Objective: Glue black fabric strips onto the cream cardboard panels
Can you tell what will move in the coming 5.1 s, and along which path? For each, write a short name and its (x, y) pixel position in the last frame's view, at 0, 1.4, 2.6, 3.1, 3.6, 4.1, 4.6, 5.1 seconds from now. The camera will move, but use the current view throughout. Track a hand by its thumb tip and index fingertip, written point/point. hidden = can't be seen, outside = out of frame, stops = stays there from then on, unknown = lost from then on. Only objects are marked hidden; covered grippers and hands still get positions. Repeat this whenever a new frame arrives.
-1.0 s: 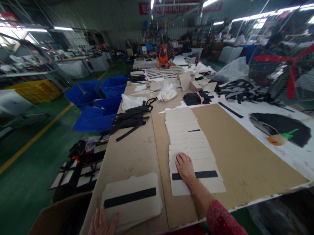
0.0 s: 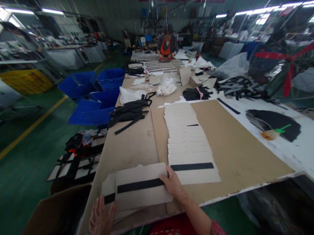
cream panel with black strip: (141, 186) (188, 166) (188, 166) (188, 166) (188, 166) (188, 166) hidden hidden
cream panel with black strip: (109, 193) (131, 193) (190, 187) (189, 185) (185, 180) stops
cream panel with black strip: hidden hidden (131, 191) (131, 191) (131, 192) (130, 199) (125, 152) (129, 152)
left hand: (110, 204)/(101, 197) (113, 205)/(104, 198) (113, 204)/(104, 196) (114, 203)/(104, 196) (112, 211)/(106, 200) (104, 214)/(103, 200) (95, 193)/(94, 186) (97, 191)/(93, 186)
right hand: (162, 176)/(161, 170) (153, 182)/(153, 175) (209, 175)/(206, 170) (209, 174)/(211, 170) (151, 185)/(152, 173) (145, 184)/(150, 178) (133, 141)/(136, 137) (148, 161)/(151, 155)

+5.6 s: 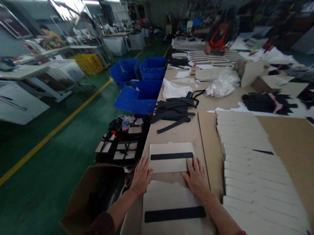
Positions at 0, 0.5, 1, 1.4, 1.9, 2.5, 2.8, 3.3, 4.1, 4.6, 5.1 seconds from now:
cream panel with black strip: (172, 157) (174, 140) stops
cream panel with black strip: (175, 214) (175, 214) (179, 218) (179, 219) (175, 220) (174, 157) (175, 156) (174, 146) stops
cream panel with black strip: hidden hidden hidden hidden hidden (175, 211) (175, 211) (177, 213) (176, 212) (177, 217) (174, 166)
left hand: (149, 171)/(149, 160) (152, 170)/(151, 159) (156, 222)/(154, 201) (156, 222)/(153, 202) (145, 219)/(145, 204) (154, 153)/(155, 149) (158, 150)/(156, 148) (159, 205)/(151, 185) (161, 211)/(154, 191) (156, 209)/(150, 192) (147, 201)/(146, 188)
right hand: (183, 172)/(188, 160) (197, 186)/(198, 175) (201, 211)/(206, 201) (206, 214)/(208, 206) (200, 207)/(202, 196) (193, 150)/(195, 144) (193, 151)/(195, 146) (203, 205)/(203, 194) (200, 205)/(203, 195) (200, 205)/(204, 198) (191, 155)/(192, 148)

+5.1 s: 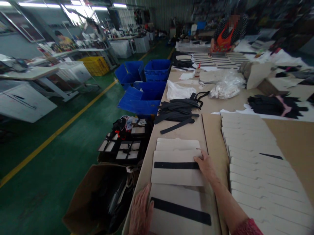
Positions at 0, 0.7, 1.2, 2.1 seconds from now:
cream panel with black strip: (178, 167) (178, 152) stops
cream panel with black strip: (180, 211) (179, 211) (176, 222) (179, 176)
left hand: (150, 201)/(149, 187) (154, 201)/(153, 188) (148, 208)/(146, 195) (155, 167)/(152, 158)
right hand: (196, 156)/(196, 149) (204, 204)/(207, 191) unknown

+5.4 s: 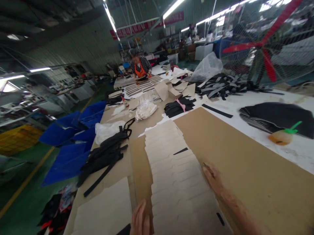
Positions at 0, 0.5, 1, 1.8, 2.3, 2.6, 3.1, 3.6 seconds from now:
right hand: (205, 169)/(203, 164) (193, 158)/(193, 154) (192, 157)/(192, 152) (194, 151)/(192, 152) (187, 149)/(187, 152) (186, 147)/(186, 149) (186, 146)/(186, 146) (219, 184)/(218, 180)

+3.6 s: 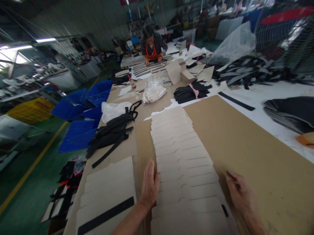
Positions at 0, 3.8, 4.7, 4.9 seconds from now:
glue bottle with green nozzle: (307, 139) outside outside outside
left hand: (157, 172)/(153, 161) outside outside outside/(92, 225)
right hand: (225, 176)/(224, 172) outside outside outside

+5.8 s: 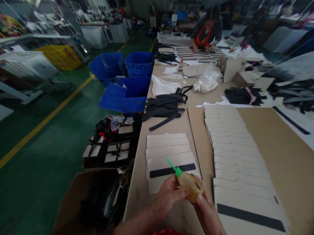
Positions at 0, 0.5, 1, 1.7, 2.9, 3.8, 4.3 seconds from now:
glue bottle with green nozzle: (189, 185) (207, 179) (204, 169) (204, 167) (205, 167) (182, 171) (169, 173)
left hand: (189, 193)/(188, 177) (169, 179)/(171, 170) (160, 177)/(163, 167) (160, 177)/(163, 167) (160, 177)/(163, 167) (159, 179)/(161, 168) (155, 181)/(159, 172)

